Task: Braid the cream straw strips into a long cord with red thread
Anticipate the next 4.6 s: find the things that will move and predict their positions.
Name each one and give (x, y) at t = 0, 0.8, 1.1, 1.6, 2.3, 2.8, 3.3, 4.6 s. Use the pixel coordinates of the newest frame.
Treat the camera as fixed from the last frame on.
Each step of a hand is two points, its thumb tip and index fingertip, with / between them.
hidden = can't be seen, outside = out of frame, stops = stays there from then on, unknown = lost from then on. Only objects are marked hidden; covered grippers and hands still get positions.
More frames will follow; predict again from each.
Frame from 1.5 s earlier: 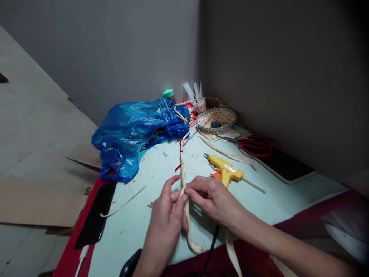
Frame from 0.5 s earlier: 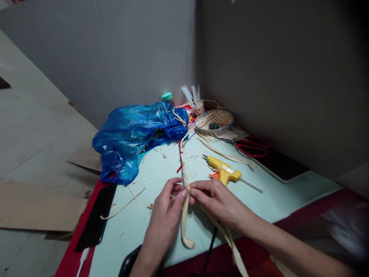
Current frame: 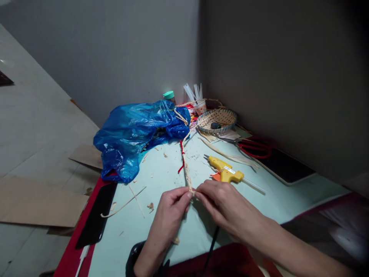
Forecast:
braided cream straw cord with red thread: (189, 183) (180, 180) (181, 174) (178, 177) (189, 169) (195, 164) (182, 167) (183, 145)
yellow hot glue gun: (225, 171) (225, 171) (221, 167) (213, 161) (215, 165) stops
left hand: (194, 191)/(197, 201) (185, 185)/(191, 189) (183, 183)/(189, 188) (182, 186)/(188, 191) (190, 176)/(195, 185) (188, 182)/(190, 194) (175, 145)/(175, 148) (187, 137)/(189, 139)
right hand: (196, 193)/(198, 204) (206, 212)/(199, 209) (212, 192)/(207, 187) (215, 173)/(208, 170) (198, 160)/(193, 164) (193, 139)/(196, 145) (182, 138)/(185, 144) unknown

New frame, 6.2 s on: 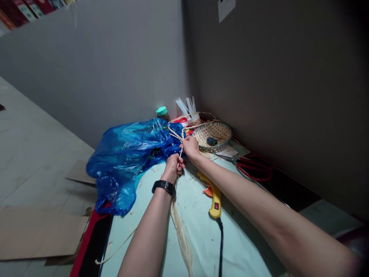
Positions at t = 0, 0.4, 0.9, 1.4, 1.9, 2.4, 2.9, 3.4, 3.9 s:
braided cream straw cord with red thread: (180, 156) (177, 158) (182, 149) (183, 149) (184, 147) (185, 150) (185, 152) (180, 153) (182, 151)
right hand: (180, 139)/(181, 142) (175, 146)/(176, 149) (178, 150)/(183, 154) (179, 150)/(182, 152) (182, 148)/(184, 150) (181, 147)/(184, 149) (183, 141)/(185, 144) (177, 139)/(180, 144) (178, 150)/(182, 155)

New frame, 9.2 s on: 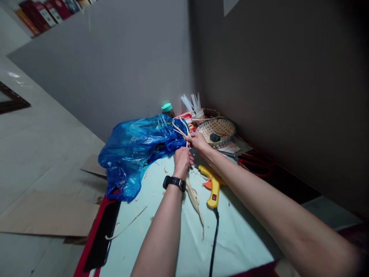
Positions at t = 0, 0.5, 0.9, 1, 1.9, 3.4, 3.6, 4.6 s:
braided cream straw cord with red thread: (187, 143) (187, 138) (174, 125) (175, 124) (189, 124) (186, 166) (183, 170) (183, 173)
left hand: (191, 148)/(190, 150) (192, 151)/(193, 152) (190, 153)/(192, 154) (190, 153)/(193, 155) (188, 152)/(189, 156) (187, 168)/(182, 161) (188, 181)/(187, 184) (187, 182)/(185, 188)

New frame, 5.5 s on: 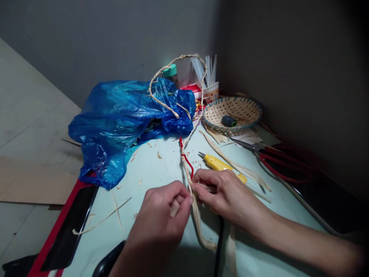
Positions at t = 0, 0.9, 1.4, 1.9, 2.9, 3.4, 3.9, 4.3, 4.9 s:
braided cream straw cord with red thread: (186, 169) (185, 171) (184, 170) (182, 169) (183, 172) (181, 175) (183, 177) (181, 176) (179, 176)
left hand: (192, 196)/(190, 208) (194, 187)/(194, 191) (193, 190)/(194, 199) (191, 189)/(193, 186) (192, 215)/(199, 222) (175, 190)/(179, 192) (190, 194)/(192, 201) (189, 197)/(194, 202) (189, 200)/(190, 195)
right hand: (193, 186)/(200, 197) (192, 191)/(195, 202) (204, 218)/(193, 212) (188, 190)/(186, 187) (188, 195)/(197, 212) (184, 195)/(191, 213) (198, 201)/(205, 215) (191, 228)/(190, 229) (185, 198)/(185, 207)

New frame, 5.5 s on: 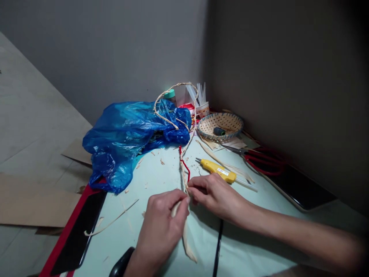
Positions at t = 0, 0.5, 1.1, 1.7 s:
left hand: (188, 198)/(189, 213) (180, 186)/(182, 194) (190, 193)/(189, 212) (194, 194)/(198, 203)
right hand: (190, 191)/(199, 200) (186, 188)/(192, 203) (196, 195)/(205, 203) (196, 228)/(191, 222)

